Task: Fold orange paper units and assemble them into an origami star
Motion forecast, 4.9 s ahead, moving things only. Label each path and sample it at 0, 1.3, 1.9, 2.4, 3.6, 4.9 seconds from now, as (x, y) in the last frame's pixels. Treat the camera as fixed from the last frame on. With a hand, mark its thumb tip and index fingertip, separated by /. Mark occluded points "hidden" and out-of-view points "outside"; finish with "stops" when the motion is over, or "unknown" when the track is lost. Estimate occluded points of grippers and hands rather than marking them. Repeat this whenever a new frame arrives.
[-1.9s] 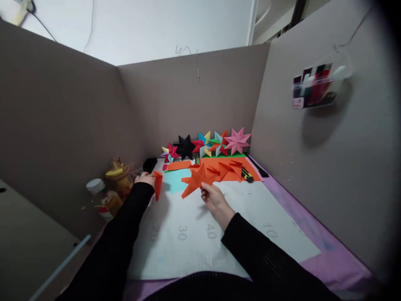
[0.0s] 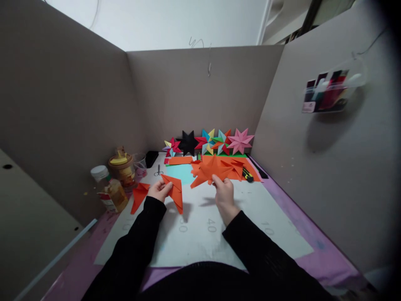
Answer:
partly assembled orange origami star: (209, 171) (192, 186) (190, 187) (190, 191) stops
folded orange paper unit: (175, 190) (182, 193) (180, 194) (183, 201) stops
left hand: (173, 183)/(171, 182) (181, 187)/(176, 184) (180, 188)/(177, 187) (176, 184)/(172, 186) (181, 188)/(177, 186) (177, 184)/(173, 188)
right hand: (212, 177)/(212, 179) (194, 188)/(192, 185) (191, 191)/(189, 188) (190, 194)/(188, 189) (189, 198)/(187, 190) (188, 198)/(185, 194)

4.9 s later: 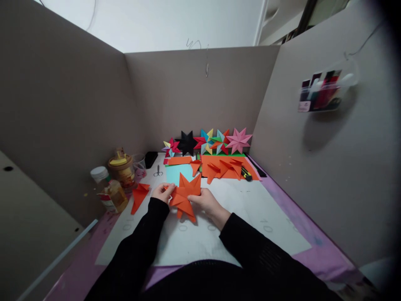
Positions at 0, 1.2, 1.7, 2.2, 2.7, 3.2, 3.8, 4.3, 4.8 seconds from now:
folded orange paper unit: (181, 201) (184, 195) (185, 193) (181, 191) hidden hidden (181, 191) (179, 188) (177, 189)
left hand: (176, 184)/(173, 188) (178, 189)/(179, 187) (178, 191)/(179, 193) (175, 189)/(175, 191) (186, 197)/(190, 192) (178, 192)/(180, 194) (176, 188)/(175, 189) (178, 191)/(179, 193) (178, 193)/(180, 196)
right hand: (188, 197)/(184, 194) (192, 192)/(190, 188) (194, 191)/(191, 189) (192, 192)/(189, 189) (194, 192)/(191, 191) (192, 193)/(189, 191) (193, 192)/(189, 188) (189, 194)/(186, 192) (189, 195)/(188, 197)

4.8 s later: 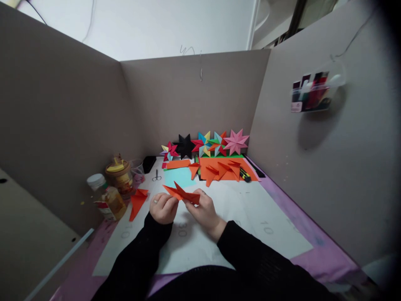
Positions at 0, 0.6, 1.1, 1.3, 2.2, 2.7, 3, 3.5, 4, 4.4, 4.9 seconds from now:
folded orange paper unit: (175, 193) (175, 192) hidden hidden hidden (180, 197) (178, 199) (181, 205) (181, 203) (181, 204) (181, 200)
left hand: (176, 198)/(178, 200) (178, 199)/(183, 198) (183, 198)/(188, 195) (181, 197)/(187, 193) (178, 195)/(181, 187) (176, 194)/(173, 187) (177, 192)/(173, 188) (181, 194)/(176, 189) (178, 192)/(173, 189) (179, 192)/(173, 189) (177, 195)/(177, 193)
right hand: (187, 200)/(186, 201) (188, 198)/(186, 197) (191, 195)/(190, 197) (191, 195)/(192, 199) (189, 195)/(190, 199) (189, 195)/(187, 191) (188, 199)/(184, 194) (187, 200)/(183, 194) (188, 196)/(186, 194) (187, 200)/(184, 193) (189, 196)/(187, 191)

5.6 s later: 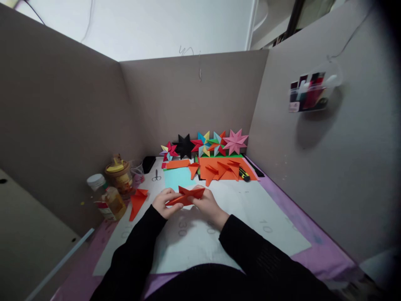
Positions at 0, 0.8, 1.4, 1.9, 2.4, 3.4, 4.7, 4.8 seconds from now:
left hand: (182, 203)/(183, 196) (169, 188)/(168, 197) (177, 192)/(175, 196) (170, 188)/(167, 186) (176, 189)/(173, 191) (170, 186)/(168, 191) (182, 194)/(179, 195) (182, 194)/(179, 194)

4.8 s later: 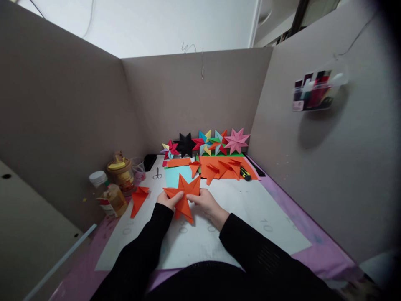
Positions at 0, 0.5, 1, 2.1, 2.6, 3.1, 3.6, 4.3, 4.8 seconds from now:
left hand: (183, 192)/(180, 192) (179, 191)/(177, 188) (179, 192)/(179, 192) (178, 191)/(179, 192) (176, 190)/(177, 192) (176, 189)/(174, 193) (183, 194)/(180, 190) (182, 194)/(180, 193) (173, 189)/(169, 188)
right hand: (187, 196)/(186, 195) (188, 196)/(186, 192) (188, 199)/(185, 197) (188, 197)/(185, 193) (186, 199)/(184, 196) (187, 198)/(183, 195) (185, 199)/(182, 195) (187, 199)/(185, 191) (191, 194)/(191, 187)

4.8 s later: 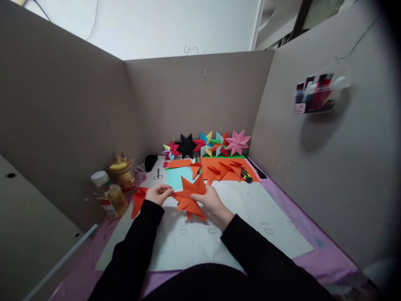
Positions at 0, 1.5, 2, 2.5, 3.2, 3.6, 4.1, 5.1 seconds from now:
partly assembled orange origami star: (190, 196) (201, 176) (199, 179) (184, 202) (185, 199) (198, 184) (201, 180) (200, 184)
folded orange paper unit: (138, 200) (138, 200) (145, 193) (173, 191) (172, 189) (170, 195) (173, 196) (182, 193)
left hand: (173, 189)/(170, 189) (185, 199)/(183, 193) (146, 191)/(146, 191) (175, 194)/(177, 191) (173, 185)/(177, 189) (170, 184)/(168, 185) (174, 189)/(168, 185) (179, 190)/(176, 189)
right hand: (191, 195)/(192, 189) (205, 181)/(208, 184) (204, 182)/(206, 184) (185, 204)/(183, 199) (186, 201)/(186, 194) (202, 185)/(198, 183) (202, 183)/(204, 182) (198, 188)/(199, 184)

